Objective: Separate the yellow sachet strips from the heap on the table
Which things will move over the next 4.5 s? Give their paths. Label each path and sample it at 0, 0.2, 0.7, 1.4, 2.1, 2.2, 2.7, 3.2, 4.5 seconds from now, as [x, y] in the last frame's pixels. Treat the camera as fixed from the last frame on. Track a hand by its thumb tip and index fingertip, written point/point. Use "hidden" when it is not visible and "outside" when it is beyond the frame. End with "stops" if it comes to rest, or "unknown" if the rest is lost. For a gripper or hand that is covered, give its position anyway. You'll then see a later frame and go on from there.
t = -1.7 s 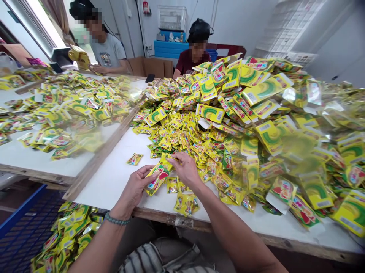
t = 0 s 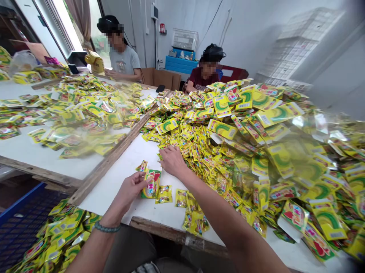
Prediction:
yellow watermelon-print carton: [151, 184] [148, 189] [157, 195] [140, 196] [157, 197] [155, 197] [156, 192] [153, 190] hidden
small green sachet: [164, 155] [166, 159] [172, 185] [152, 180] hidden hidden hidden hidden hidden
small yellow sachet: [164, 194] [164, 194] [164, 194] [165, 191] [167, 174] [166, 176] hidden hidden hidden
left hand: [155, 179]/[150, 176] [152, 179]/[149, 176] [163, 184]/[160, 183] [150, 185]/[141, 182] [166, 186]/[161, 178] [163, 185]/[159, 178] [162, 184]/[158, 176] [159, 180]/[155, 173] unknown
right hand: [162, 159]/[161, 157] [171, 154]/[166, 154] [178, 178]/[170, 180] [166, 195]/[169, 188] [166, 175]/[171, 177] [165, 179]/[169, 182] [167, 177]/[163, 176] [167, 177]/[164, 173] [178, 165]/[170, 151]

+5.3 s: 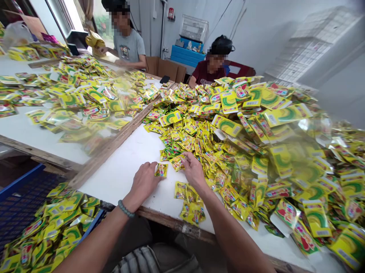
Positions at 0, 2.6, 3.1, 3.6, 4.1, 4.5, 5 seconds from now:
yellow watermelon-print carton: hidden [265, 198] [199, 163] [195, 173] [195, 178] stops
green and yellow sachet pair: hidden hidden hidden [220, 162] [203, 166] [200, 169] hidden
left hand: [162, 175]/[159, 166] [200, 173]/[193, 172] [202, 176]/[200, 167] [202, 183]/[197, 169] [200, 185]/[195, 178] [202, 186]/[197, 178] [201, 183]/[195, 179]
right hand: [182, 159]/[179, 157] [260, 194]/[261, 195] [196, 182]/[196, 178] [214, 162]/[212, 160] [200, 166]/[201, 161] [200, 171]/[200, 167] [198, 173]/[196, 173]

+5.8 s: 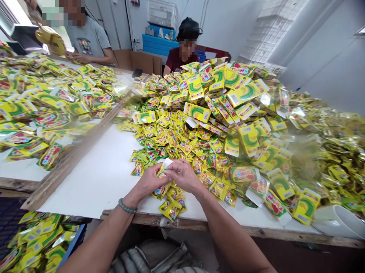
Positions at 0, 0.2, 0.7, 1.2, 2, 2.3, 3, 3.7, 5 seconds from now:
yellow watermelon-print carton: [164, 170] [142, 165] hidden hidden hidden hidden hidden hidden hidden
yellow watermelon-print carton: hidden hidden hidden hidden hidden hidden [167, 164] [157, 183] [148, 201]
small yellow sachet: hidden hidden [136, 165] [145, 167] [171, 157] hidden hidden hidden hidden
small green sachet: hidden hidden [154, 163] [160, 171] [181, 158] [181, 158] [183, 160] [170, 164] hidden
left hand: [173, 177]/[171, 173] [159, 168]/[154, 164] [142, 166]/[133, 168] [149, 164]/[145, 164] [177, 158]/[170, 160] [170, 155]/[167, 159] [165, 161]/[169, 149] [167, 186]/[163, 180] [163, 190]/[163, 184]
right hand: [163, 173]/[166, 177] [172, 161]/[170, 161] [154, 167]/[155, 163] [158, 169]/[161, 169] [171, 160]/[175, 160] [228, 144]/[231, 141] [175, 159]/[177, 156] [165, 168]/[166, 165] [151, 180]/[147, 172]

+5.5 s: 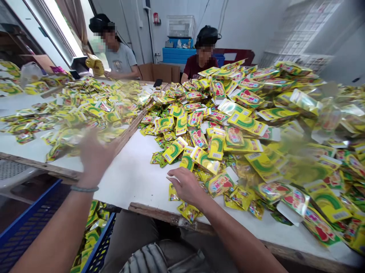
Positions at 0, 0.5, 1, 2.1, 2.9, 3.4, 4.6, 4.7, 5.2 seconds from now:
yellow watermelon-print carton: [175, 150] [175, 150] [175, 150] [175, 150] [169, 176] [170, 185] [168, 186] [164, 184] hidden
green and yellow sachet pair: hidden [161, 166] [171, 178] [174, 172] [189, 162] [184, 171] hidden hidden hidden
left hand: [120, 138]/[103, 131] [162, 168]/[157, 164] [170, 173]/[171, 175] [176, 172]/[167, 171] [173, 174]/[167, 172] [178, 179]/[174, 174] [175, 171]/[174, 170] [172, 169]/[170, 169] [167, 157]/[167, 156]
right hand: [170, 178]/[167, 177] [172, 174]/[170, 169] [171, 175]/[172, 176] [175, 169]/[178, 170] [188, 161]/[187, 159] [184, 165]/[184, 161] [177, 174]/[174, 162] [177, 174]/[175, 161] [187, 165]/[182, 159]

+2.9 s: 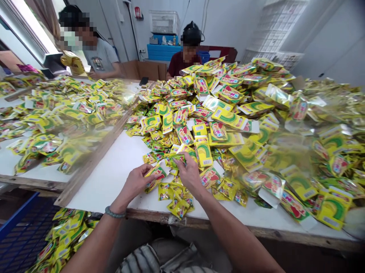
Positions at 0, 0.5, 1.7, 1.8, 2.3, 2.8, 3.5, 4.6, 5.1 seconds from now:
yellow watermelon-print carton: [156, 176] [156, 185] [154, 186] [150, 185] hidden hidden hidden hidden hidden
green and yellow sachet pair: [176, 160] [171, 169] hidden hidden hidden hidden hidden hidden hidden
small green sachet: hidden hidden hidden hidden [156, 156] [156, 167] [165, 167] [189, 163] [187, 152]
left hand: [160, 173]/[155, 172] [165, 178]/[161, 174] [161, 170]/[161, 169] [158, 169]/[157, 169] [154, 157]/[155, 156] [153, 167]/[158, 168] [153, 171]/[149, 171] [180, 164]/[183, 169] [172, 168]/[166, 163]
right hand: [175, 159]/[174, 157] [171, 163]/[171, 159] [164, 174]/[161, 161] [164, 173]/[161, 160] [174, 163]/[168, 157] [166, 167]/[163, 158] [164, 170]/[165, 163] [192, 154]/[191, 157] [187, 151]/[186, 150]

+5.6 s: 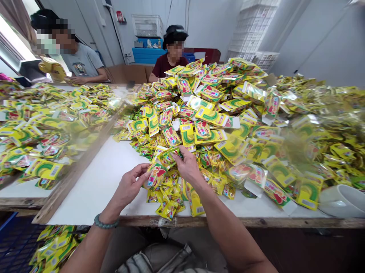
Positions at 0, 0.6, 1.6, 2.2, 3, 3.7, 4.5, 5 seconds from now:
yellow watermelon-print carton: [157, 174] [153, 180] [151, 184] [148, 184] hidden hidden hidden hidden
yellow watermelon-print carton: [197, 202] [197, 202] hidden hidden [195, 199] [130, 186] [112, 181] [114, 196]
small green sachet: hidden hidden hidden hidden hidden hidden [140, 163] [146, 172]
left hand: [153, 172]/[154, 167] [153, 173]/[154, 172] [153, 174]/[153, 169] [150, 172]/[151, 167] [107, 168]/[98, 161] [149, 181]/[148, 169] [128, 185]/[124, 175] [136, 185]/[140, 176]
right hand: [174, 154]/[172, 152] [170, 161]/[168, 161] [160, 166]/[160, 165] [159, 170]/[160, 170] [195, 195]/[191, 175] [147, 165]/[150, 166] [140, 156]/[141, 152] [146, 169]/[143, 167]

